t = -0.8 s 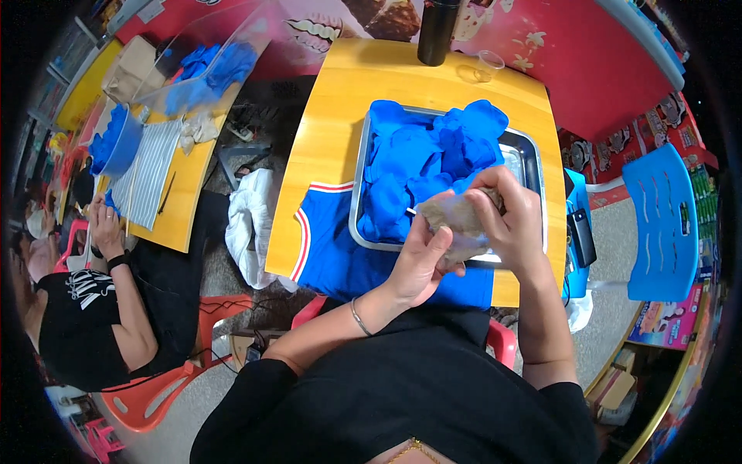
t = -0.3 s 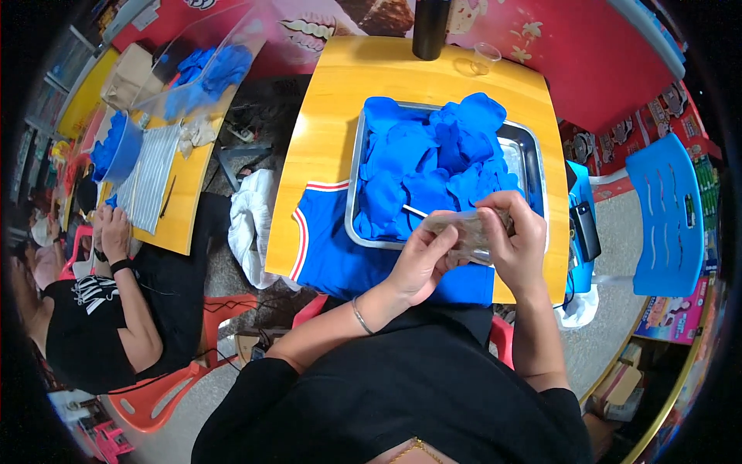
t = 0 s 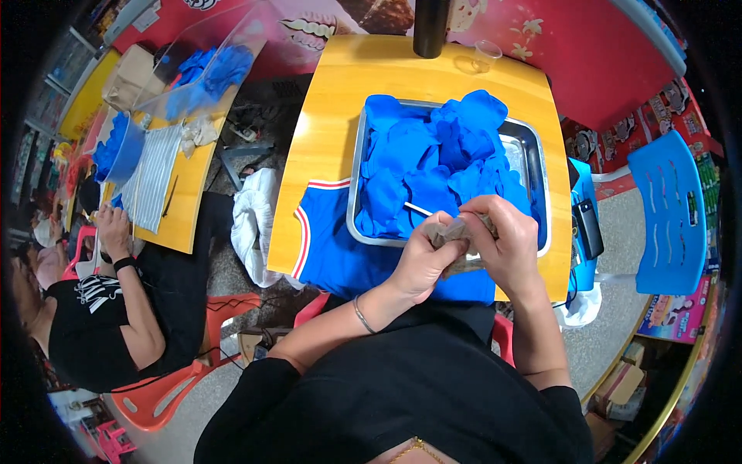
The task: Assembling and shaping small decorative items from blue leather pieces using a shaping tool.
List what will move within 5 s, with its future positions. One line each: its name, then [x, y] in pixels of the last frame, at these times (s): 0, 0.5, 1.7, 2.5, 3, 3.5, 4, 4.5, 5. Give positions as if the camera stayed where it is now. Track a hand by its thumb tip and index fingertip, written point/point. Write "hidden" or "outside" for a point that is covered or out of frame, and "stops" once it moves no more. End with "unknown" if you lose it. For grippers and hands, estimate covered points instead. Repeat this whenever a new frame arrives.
small clear plastic bag of beige material: [459, 241] [468, 249] [447, 240] [430, 239] [405, 235] [411, 231] [403, 249] [410, 246] [421, 245]
blue petal-shaped leather piece: [385, 195] [385, 195] [385, 195] [393, 193] [404, 195] [403, 200] [412, 206] [410, 208] [404, 211]
left hand: [468, 235]/[461, 226] [463, 250]/[460, 240] [407, 219]/[390, 212] [390, 204]/[384, 202] [394, 212]/[386, 210] [398, 219]/[391, 216] [398, 223]/[392, 219] [401, 231]/[403, 226] [409, 238]/[403, 235]
right hand: [467, 215]/[473, 208] [488, 221]/[493, 217] [458, 252]/[460, 253] [441, 248]/[439, 244] [414, 243]/[419, 236] [420, 238]/[427, 234] [417, 253]/[424, 246] [423, 243]/[424, 239] [433, 234]/[430, 232]

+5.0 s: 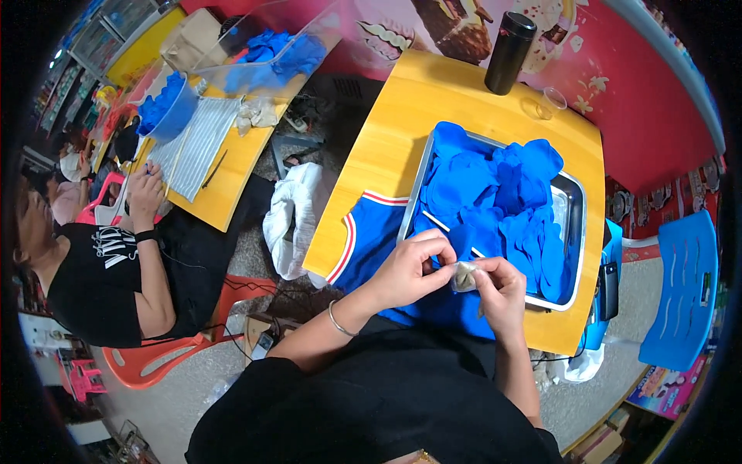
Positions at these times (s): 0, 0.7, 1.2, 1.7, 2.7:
blue petal-shaped leather piece: [460, 244] [476, 254] [476, 251] [477, 252] [469, 248]
left hand: [456, 269]/[451, 264] [456, 263]/[454, 257] [462, 266]/[460, 256] [470, 272]/[464, 262] [463, 265]/[460, 253]
right hand: [476, 269]/[473, 267] [474, 273]/[478, 276] [474, 275]/[485, 279] [479, 267]/[489, 273] [473, 274]/[480, 254]

